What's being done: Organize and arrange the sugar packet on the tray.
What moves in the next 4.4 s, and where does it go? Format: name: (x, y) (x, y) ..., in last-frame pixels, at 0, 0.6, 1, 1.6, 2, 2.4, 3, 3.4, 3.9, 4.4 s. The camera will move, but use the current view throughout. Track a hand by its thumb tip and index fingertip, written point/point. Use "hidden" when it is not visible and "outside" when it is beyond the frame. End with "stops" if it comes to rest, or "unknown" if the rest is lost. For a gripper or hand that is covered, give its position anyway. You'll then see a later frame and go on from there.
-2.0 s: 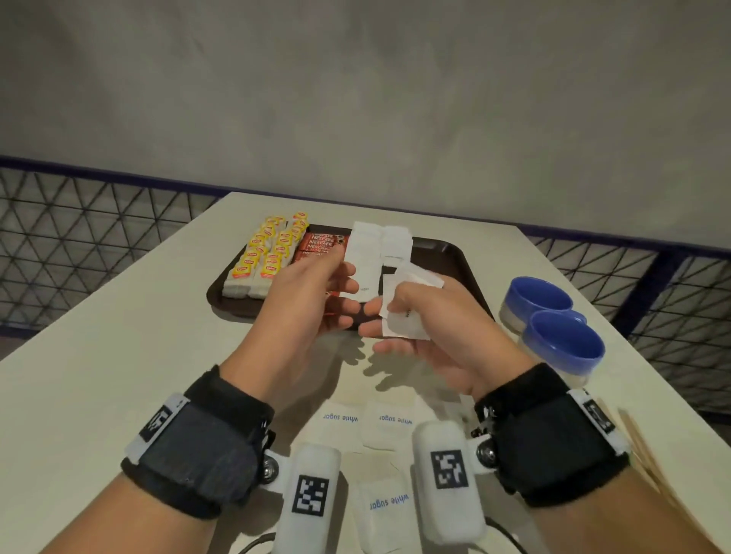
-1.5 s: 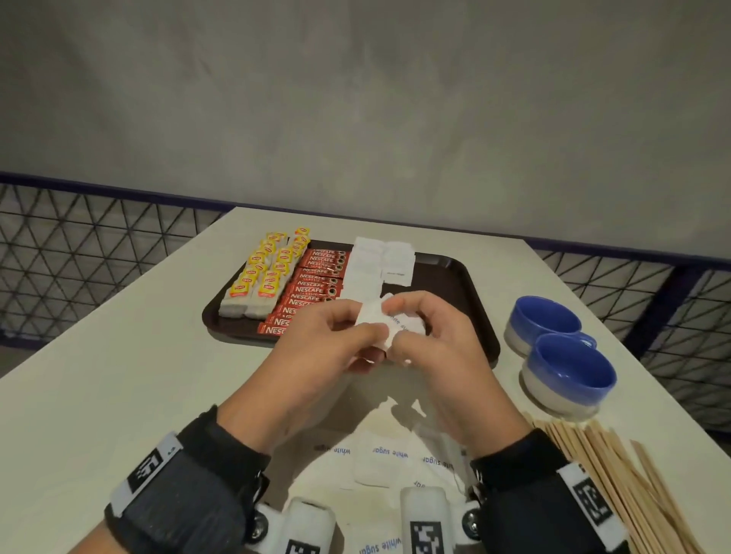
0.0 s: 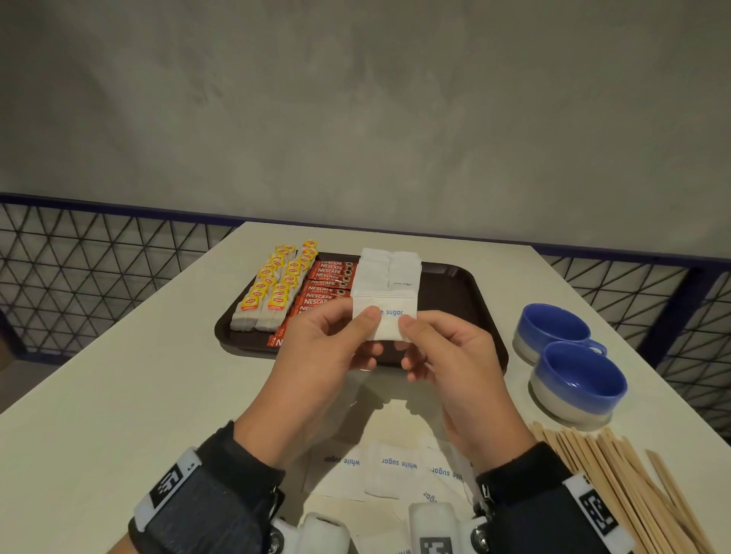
stack of white sugar packets: (385, 314) (391, 309) (389, 310) (399, 313) (408, 251) (415, 290) (406, 294) stops
left hand: (374, 310)/(385, 298) (388, 323)/(393, 302) (385, 323)/(390, 303) (385, 325)/(394, 313) (367, 297)/(373, 288) (340, 284)/(350, 279) (339, 291)/(348, 292) (334, 292)/(343, 289) (349, 299)/(363, 292) (354, 304)/(364, 298)
right hand: (404, 318)/(392, 317) (405, 319)/(396, 316) (402, 322)/(395, 318) (409, 321)/(400, 329) (418, 258)/(420, 267) (421, 292)/(429, 293) (405, 298)/(417, 293) (403, 316)/(410, 306) (532, 489)/(460, 429) (494, 458)/(473, 416)

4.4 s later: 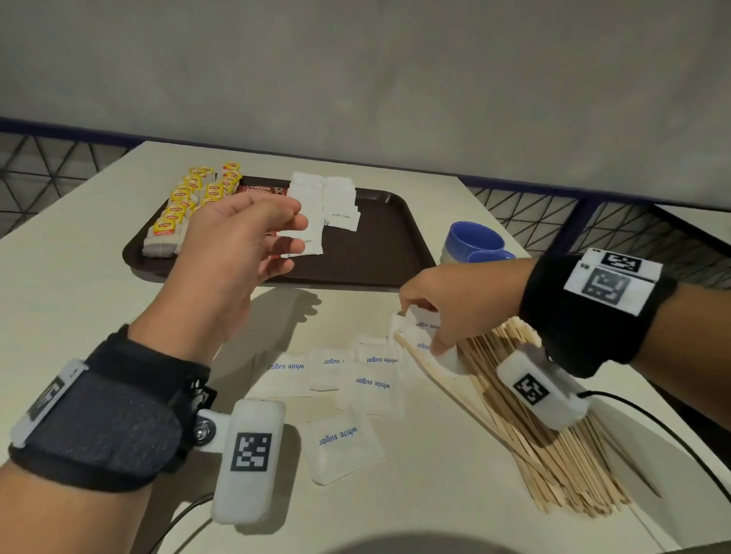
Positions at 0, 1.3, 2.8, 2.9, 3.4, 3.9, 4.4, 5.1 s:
stack of white sugar packets: (418, 328) (327, 220) (333, 214) (332, 218) (331, 226) (332, 227) (330, 225) (349, 160)
left hand: (288, 212)/(299, 205) (311, 217)/(315, 218) (297, 210)/(320, 212) (309, 200)/(335, 212) (325, 233)/(331, 210) (325, 231)/(333, 211) (324, 229)/(332, 209) (283, 194)/(280, 183)
right hand: (425, 350)/(407, 320) (328, 229)/(321, 224) (349, 220)/(349, 207) (344, 227)/(346, 213) (353, 219)/(344, 223) (355, 217)/(347, 222) (351, 232)/(342, 221) (366, 179)/(368, 167)

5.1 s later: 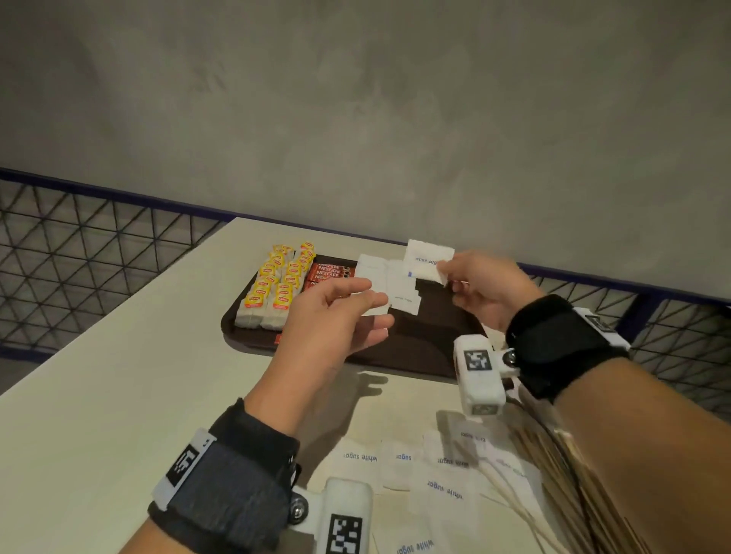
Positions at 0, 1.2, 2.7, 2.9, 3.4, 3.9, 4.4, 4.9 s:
stack of white sugar packets: (428, 260) (408, 309) (401, 301) stops
stack of white sugar packets: (508, 471) (508, 471) (508, 471) (508, 471) (497, 444) (474, 386) (422, 346) (404, 323)
left hand: (377, 293)/(373, 281) (388, 303)/(392, 299) (377, 295)/(379, 292) (379, 300)/(380, 296) (383, 306)/(383, 301) (383, 304)/(384, 301) (371, 289)/(373, 304) (392, 318)/(397, 310)
right hand: (440, 276)/(443, 267) (423, 318)/(424, 311) (471, 436)/(448, 407) (491, 474)/(453, 417) (487, 449)/(489, 421) (477, 387)/(472, 367) (421, 337)/(419, 321) (404, 336)/(403, 308)

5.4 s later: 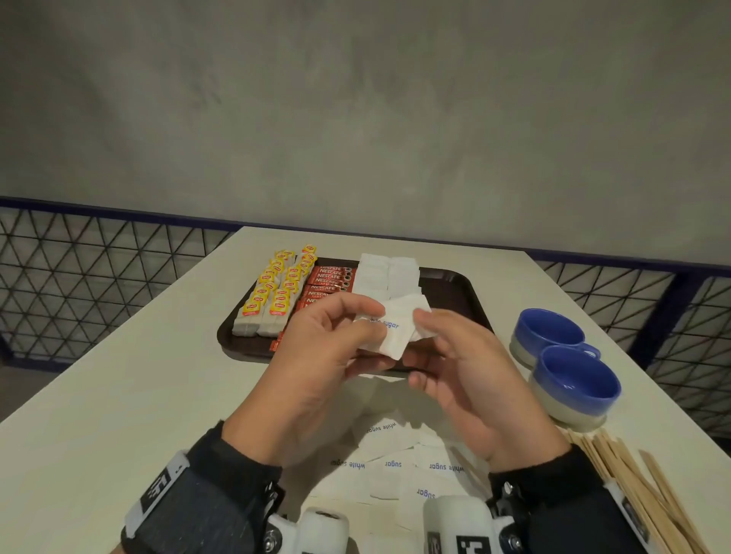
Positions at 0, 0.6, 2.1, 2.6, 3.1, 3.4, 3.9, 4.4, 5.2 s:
stack of white sugar packets: (396, 323) (428, 309) (400, 319) (400, 322) (401, 321) (411, 333) (423, 283) (422, 311) (411, 318)
left hand: (381, 332)/(383, 315) (351, 318)/(354, 287) (389, 324)/(394, 310) (389, 328)/(394, 315) (396, 337)/(396, 314) (405, 345)/(402, 325) (384, 325)/(377, 308) (397, 327)/(388, 313) (400, 331)/(380, 306)
right hand: (415, 318)/(402, 325) (425, 325)/(431, 323) (404, 330)/(400, 325) (411, 325)/(403, 318) (412, 323)/(404, 318) (435, 322)/(419, 324) (433, 283)/(431, 284) (434, 315)/(433, 314) (400, 324)/(414, 288)

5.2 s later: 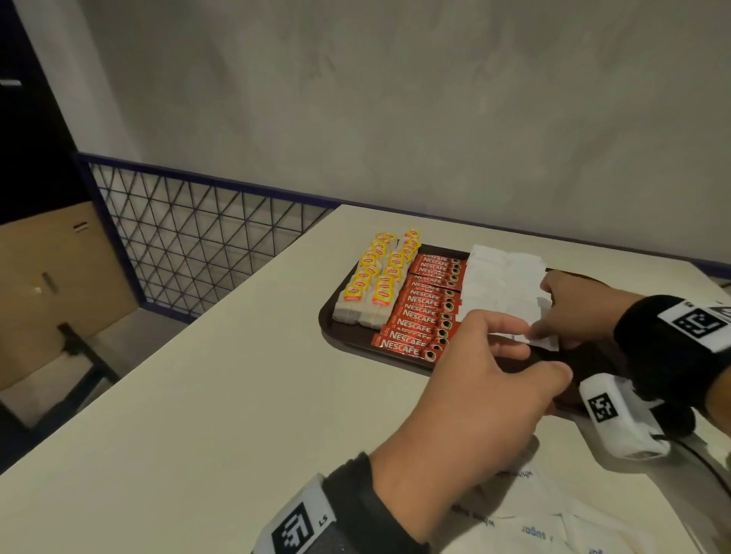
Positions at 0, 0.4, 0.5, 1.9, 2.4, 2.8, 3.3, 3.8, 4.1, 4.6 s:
stack of white sugar packets: (539, 331) (537, 333) (534, 334) (553, 350) (553, 350) hidden hidden hidden hidden hidden
stack of white sugar packets: outside outside outside (597, 524) (612, 459) (553, 336) (554, 324) (583, 342) (584, 343) (591, 345)
left hand: (568, 360)/(537, 320) (541, 342)/(515, 307) (534, 336)/(511, 306) (501, 311)/(489, 293) (509, 319)/(502, 310) (540, 293)/(565, 342) (535, 319)/(546, 316) (541, 323)/(564, 346) (537, 339)/(553, 331) (545, 346)/(555, 327)
right hand: (525, 337)/(544, 293) (550, 352)/(530, 328) (545, 358)/(521, 333) (579, 527)/(543, 474) (593, 456)/(558, 403) (527, 362)/(543, 307) (562, 339)/(556, 327) (589, 346)/(578, 340) (588, 342)/(562, 350) (593, 341)/(574, 342)

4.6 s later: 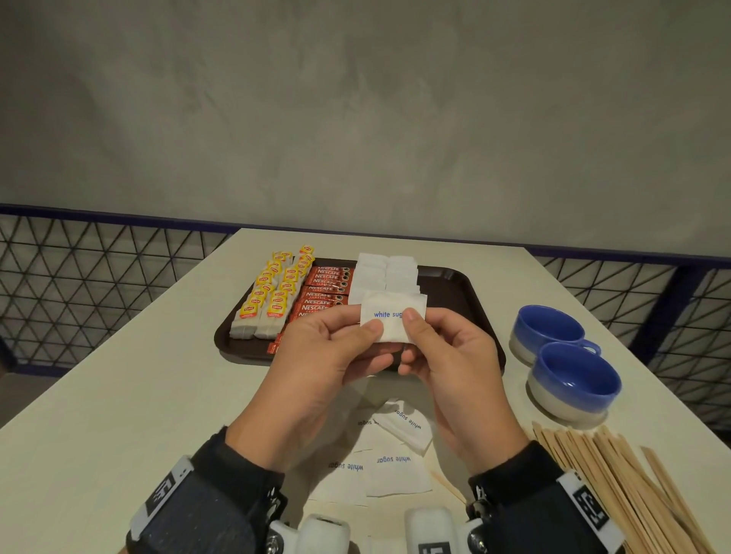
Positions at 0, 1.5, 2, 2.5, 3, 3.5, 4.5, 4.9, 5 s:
stack of white sugar packets: (392, 316) (414, 315) (403, 333) (401, 329) (388, 332) (388, 332) hidden hidden hidden
stack of white sugar packets: (403, 426) (403, 426) (403, 426) (403, 426) (403, 426) (379, 427) (402, 329) (393, 329) (392, 327)
left hand: (378, 324)/(387, 309) (299, 266)/(322, 280) (302, 265)/(323, 281) (308, 272)/(325, 283) (308, 272)/(324, 285) (309, 277)/(324, 287) (384, 328)/(380, 307) (388, 325)/(382, 306) (388, 324)/(382, 311)
right hand: (408, 314)/(399, 318) (428, 307)/(431, 306) (412, 320)/(425, 319) (405, 334)/(414, 304) (382, 336)/(393, 331) (380, 446)/(382, 436) (419, 311)/(406, 299) (396, 321)/(384, 304) (393, 325)/(389, 300)

